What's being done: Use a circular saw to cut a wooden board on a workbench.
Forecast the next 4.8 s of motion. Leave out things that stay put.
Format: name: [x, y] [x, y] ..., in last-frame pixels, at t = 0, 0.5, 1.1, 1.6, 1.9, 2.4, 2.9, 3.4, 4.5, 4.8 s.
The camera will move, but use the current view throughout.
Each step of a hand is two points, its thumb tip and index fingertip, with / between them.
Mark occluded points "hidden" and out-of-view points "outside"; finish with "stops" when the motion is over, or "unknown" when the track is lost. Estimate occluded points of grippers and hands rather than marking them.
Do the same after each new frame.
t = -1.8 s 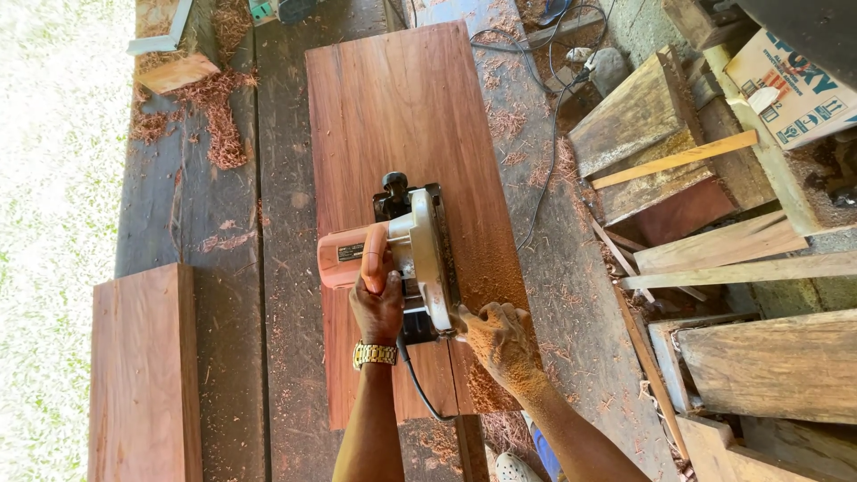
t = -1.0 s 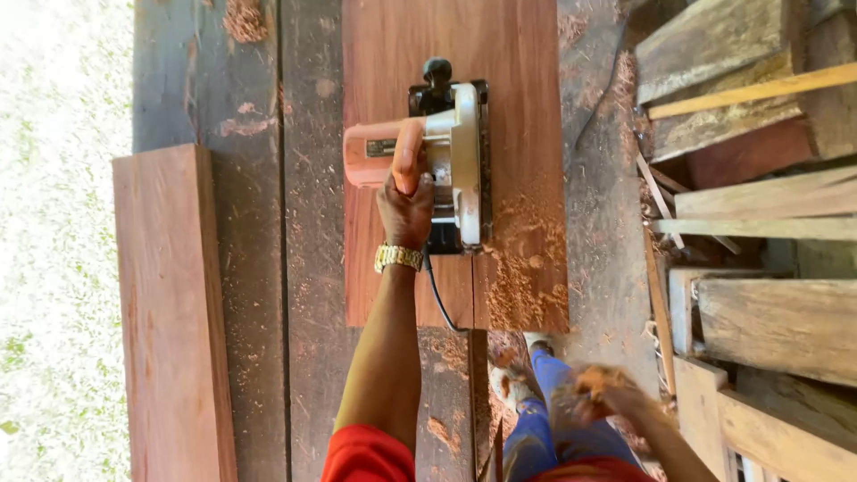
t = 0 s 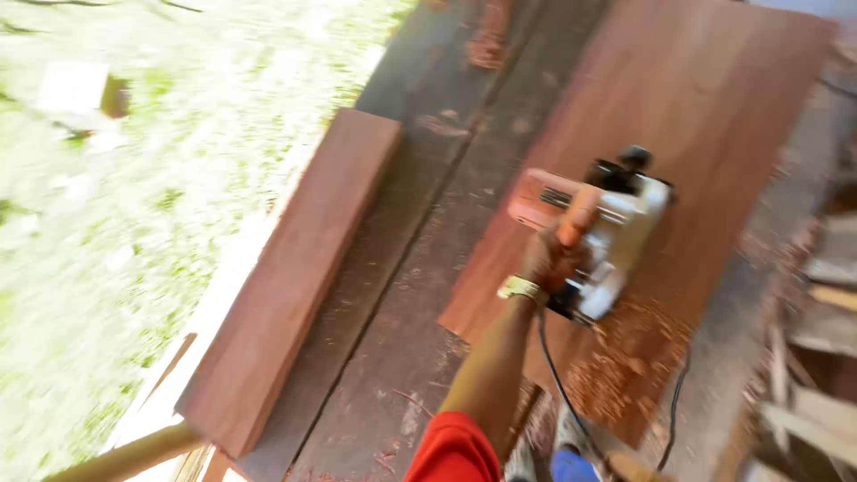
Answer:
orange and silver corded circular saw: [596, 228] [618, 239] [622, 237] [624, 238] [625, 238] [625, 237] [624, 237] stops
left hand: [579, 239]/[578, 228] [613, 252]/[609, 230] [610, 252]/[606, 246] [615, 250]/[617, 236] [616, 250]/[619, 237] [615, 249]/[618, 232] [619, 253]/[618, 238] [614, 256]/[611, 237] stops
right hand: [620, 468]/[625, 451] [627, 369]/[649, 357] [624, 349]/[649, 333] [630, 346]/[646, 332] [629, 346]/[646, 331] [631, 345]/[642, 331] [623, 344]/[644, 324] [617, 346]/[636, 326] stops

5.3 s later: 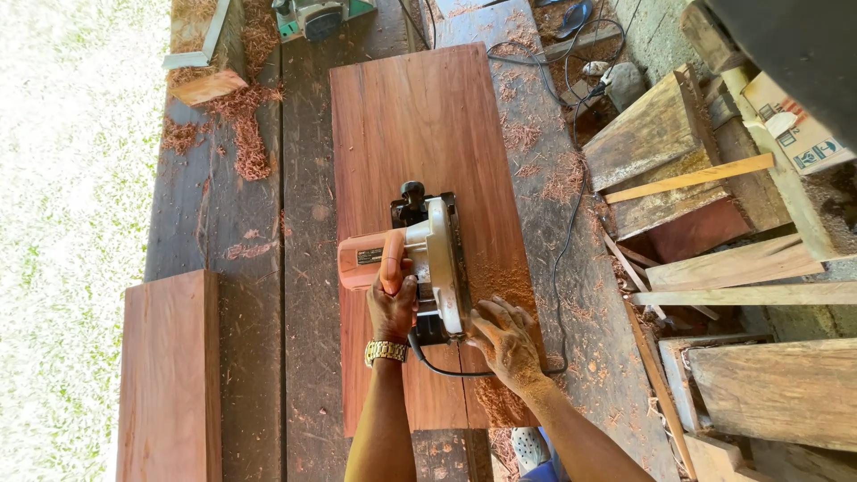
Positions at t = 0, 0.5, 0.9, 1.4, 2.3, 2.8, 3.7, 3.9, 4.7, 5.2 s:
orange and silver corded circular saw: [412, 265] [412, 263] [413, 263] [412, 261] [412, 259] [412, 258] [412, 253] stops
left hand: [412, 277]/[411, 265] [412, 276]/[412, 264] [412, 275]/[412, 262] [411, 273]/[412, 261] [412, 271]/[412, 257] [414, 269]/[411, 255] [413, 266]/[411, 252] stops

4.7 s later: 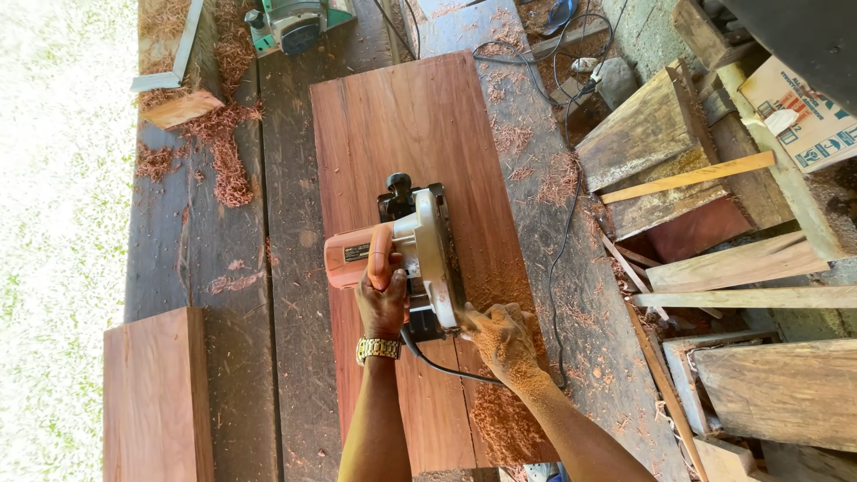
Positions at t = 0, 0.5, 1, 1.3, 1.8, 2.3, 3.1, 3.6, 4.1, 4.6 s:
orange and silver corded circular saw: [399, 258] [399, 256] [399, 252] [399, 252] [398, 250] [398, 246] stops
left hand: [401, 272]/[400, 258] [402, 269]/[400, 256] [399, 266]/[398, 252] [400, 266]/[399, 252] [400, 263]/[398, 250] [398, 260]/[396, 243] [398, 254]/[397, 241] [397, 253]/[396, 237] [399, 250]/[399, 237] [402, 248]/[393, 230]
right hand: [475, 335]/[466, 309] [482, 337]/[471, 309] [478, 327]/[464, 303] [477, 327]/[460, 301] [472, 324]/[463, 299] [472, 319]/[466, 294] [463, 317]/[467, 293] stops

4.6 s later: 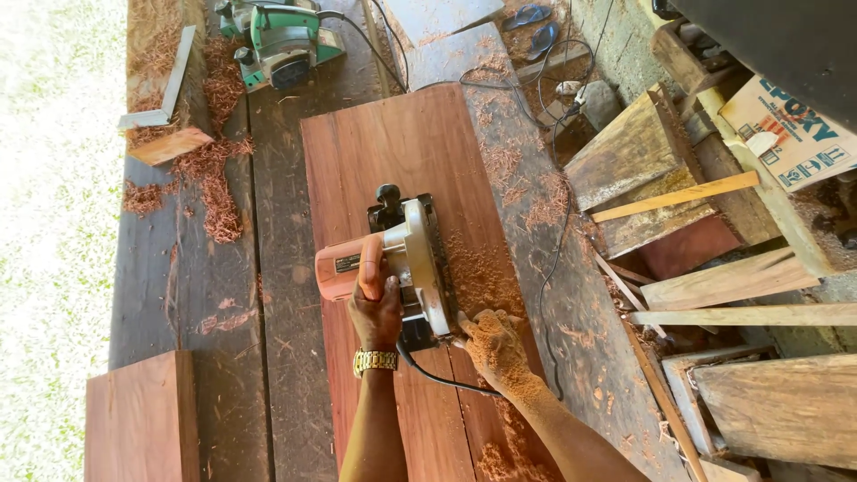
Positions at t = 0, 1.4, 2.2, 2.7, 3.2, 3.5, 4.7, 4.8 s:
orange and silver corded circular saw: [391, 269] [391, 264] [390, 259] [391, 259] [392, 255] stops
left hand: [394, 277]/[384, 260] [390, 272]/[381, 255] [391, 268]/[381, 249] [391, 267]/[382, 248] [393, 264]/[383, 247] stops
right hand: [459, 341]/[460, 314] [455, 338]/[459, 309] [459, 327]/[450, 311] [454, 334]/[455, 306] [457, 330]/[461, 302] [458, 328]/[462, 303] [460, 323]/[453, 296] [461, 322]/[454, 297]

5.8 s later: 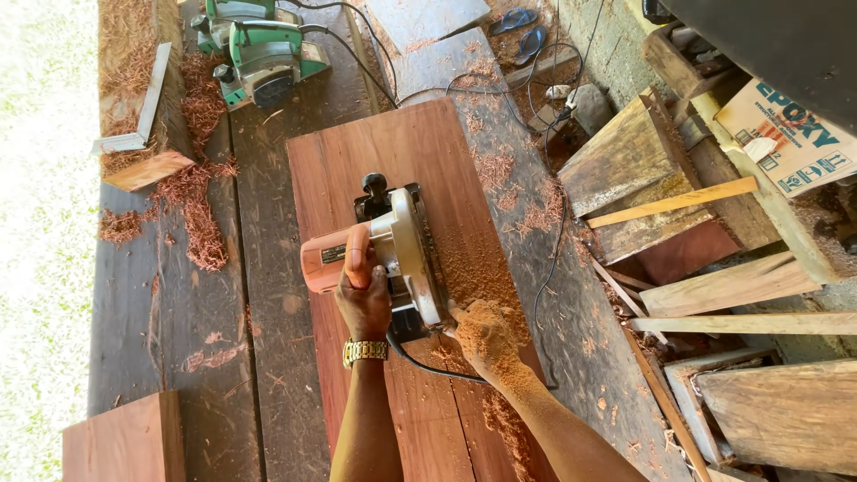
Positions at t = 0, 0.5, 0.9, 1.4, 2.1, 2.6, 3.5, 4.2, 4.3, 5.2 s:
left hand: [380, 268]/[370, 252] [379, 267]/[369, 249] [378, 267]/[367, 248] [377, 264]/[366, 246] [380, 268]/[373, 254] [375, 263]/[368, 248] [375, 259]/[366, 242] [374, 255]/[364, 237] stops
right hand: [449, 329]/[453, 302] [446, 329]/[447, 300] [451, 327]/[446, 300] [452, 325]/[451, 297] [447, 331]/[447, 299] [447, 325]/[444, 295] [445, 325]/[441, 292] [446, 324]/[443, 292] [446, 323]/[443, 290] [444, 319]/[448, 283]

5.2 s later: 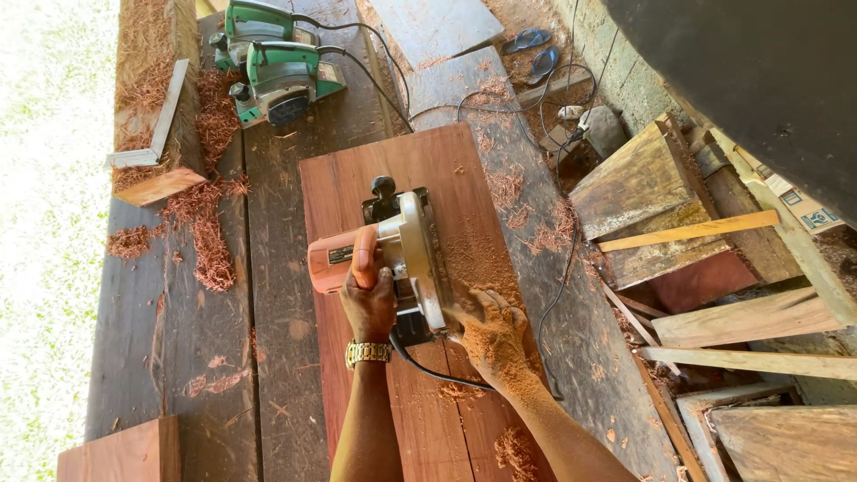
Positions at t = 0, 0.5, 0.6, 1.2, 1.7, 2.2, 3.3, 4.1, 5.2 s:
left hand: [387, 269]/[379, 250] [384, 269]/[378, 252] [384, 268]/[380, 254] [383, 268]/[373, 246] [382, 268]/[370, 246] [383, 270]/[375, 250] [379, 264]/[370, 240] [379, 260]/[369, 239] [379, 255]/[370, 232]
right hand: [451, 340]/[457, 303] [452, 336]/[450, 305] [451, 336]/[449, 305] [450, 340]/[447, 305] [451, 336]/[456, 307] [451, 333]/[453, 307] [451, 329]/[453, 301] [450, 327]/[451, 298] [453, 320]/[451, 297]

